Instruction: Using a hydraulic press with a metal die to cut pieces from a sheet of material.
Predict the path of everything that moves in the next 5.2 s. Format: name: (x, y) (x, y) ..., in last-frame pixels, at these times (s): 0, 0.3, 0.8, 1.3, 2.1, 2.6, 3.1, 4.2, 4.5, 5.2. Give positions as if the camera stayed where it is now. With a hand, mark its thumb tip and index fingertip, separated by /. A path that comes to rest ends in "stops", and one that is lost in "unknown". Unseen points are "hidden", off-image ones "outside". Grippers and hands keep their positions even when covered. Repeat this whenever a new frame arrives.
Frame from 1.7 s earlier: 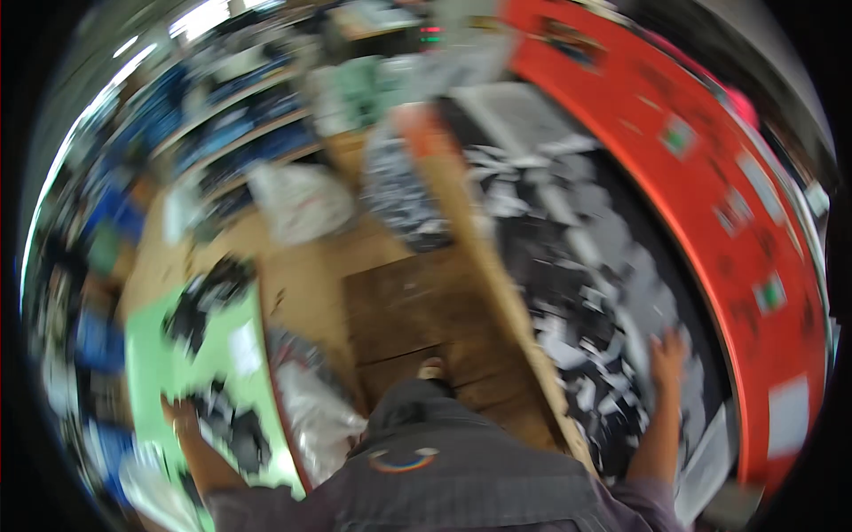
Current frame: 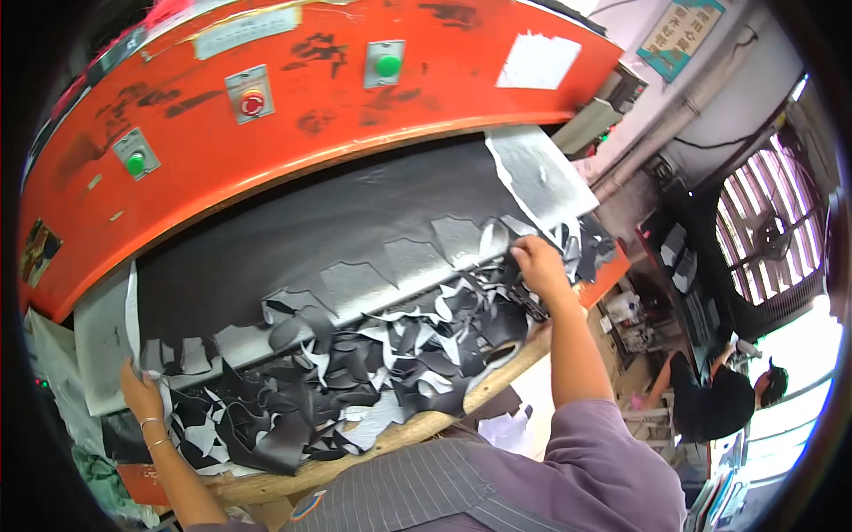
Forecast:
metal cutting die: (594, 247) (556, 296) (569, 307) (187, 327) (167, 323) (177, 330) (177, 330) (177, 330) (167, 326) (211, 316)
black leather sheet: (326, 233) (317, 266) stops
left hand: (147, 368)/(136, 359) (275, 377)/(244, 343) (202, 441)/(195, 420) (166, 354)/(158, 331) (168, 358)/(147, 331) (158, 363)/(139, 340) (154, 301)/(162, 314) (220, 491)/(224, 485) (171, 424)/(167, 402) (161, 422)/(142, 396)
right hand: (507, 256)/(513, 253) (563, 290)/(565, 279) (598, 290)/(600, 287) (204, 312)/(216, 309) (198, 355)/(186, 306) (202, 366)/(189, 309) (537, 100)/(578, 101) (191, 384)/(180, 343) (181, 359)/(178, 327) (226, 341)/(221, 313)

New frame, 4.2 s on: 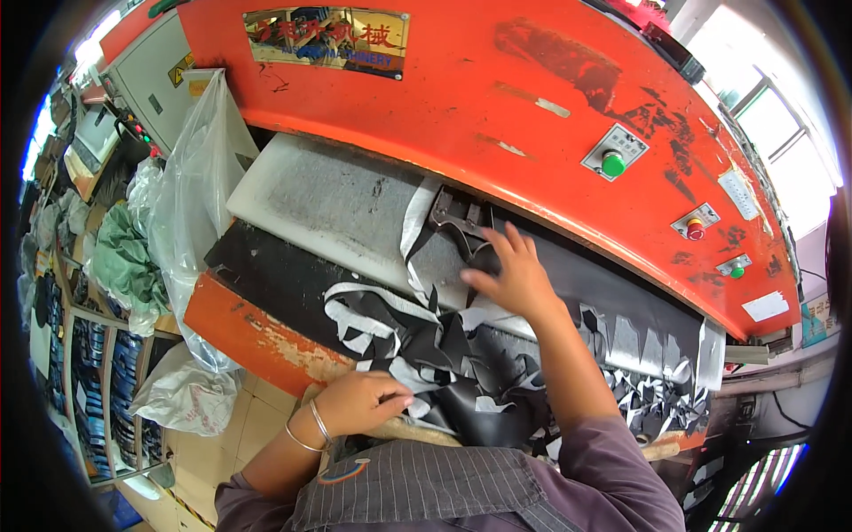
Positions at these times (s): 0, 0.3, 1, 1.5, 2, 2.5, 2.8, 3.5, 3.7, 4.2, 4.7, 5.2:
metal cutting die: (461, 221) (462, 209) (519, 244) (518, 242) (517, 229) (518, 244) (518, 240) hidden hidden hidden (529, 259) (514, 356)
sliding press table with white cutting board: (473, 317) (473, 317) (473, 317) (473, 317) (473, 317) (473, 317) (473, 317) (473, 317) (473, 317) (481, 320) (507, 322) (507, 322)
left hand: (411, 404)/(410, 398) (421, 305)/(423, 277) (405, 293)/(401, 248) (468, 257)/(482, 221) (456, 243)/(473, 205) (467, 253)/(479, 213) (464, 253)/(479, 217) (619, 288)/(611, 288) (612, 312)/(593, 319) (465, 437)/(449, 442) (491, 401)/(485, 393) (487, 360)/(472, 325)
right hand: (470, 284)/(487, 241) (459, 249)/(472, 220) (515, 273)/(524, 247) (512, 293)/(552, 261) (507, 282)/(548, 251) (515, 304)/(554, 271) (512, 296)/(550, 266) (769, 342)/(778, 337) (761, 333)/(773, 333) (536, 467)/(550, 446) (533, 329)/(552, 282) (505, 383)/(491, 357)

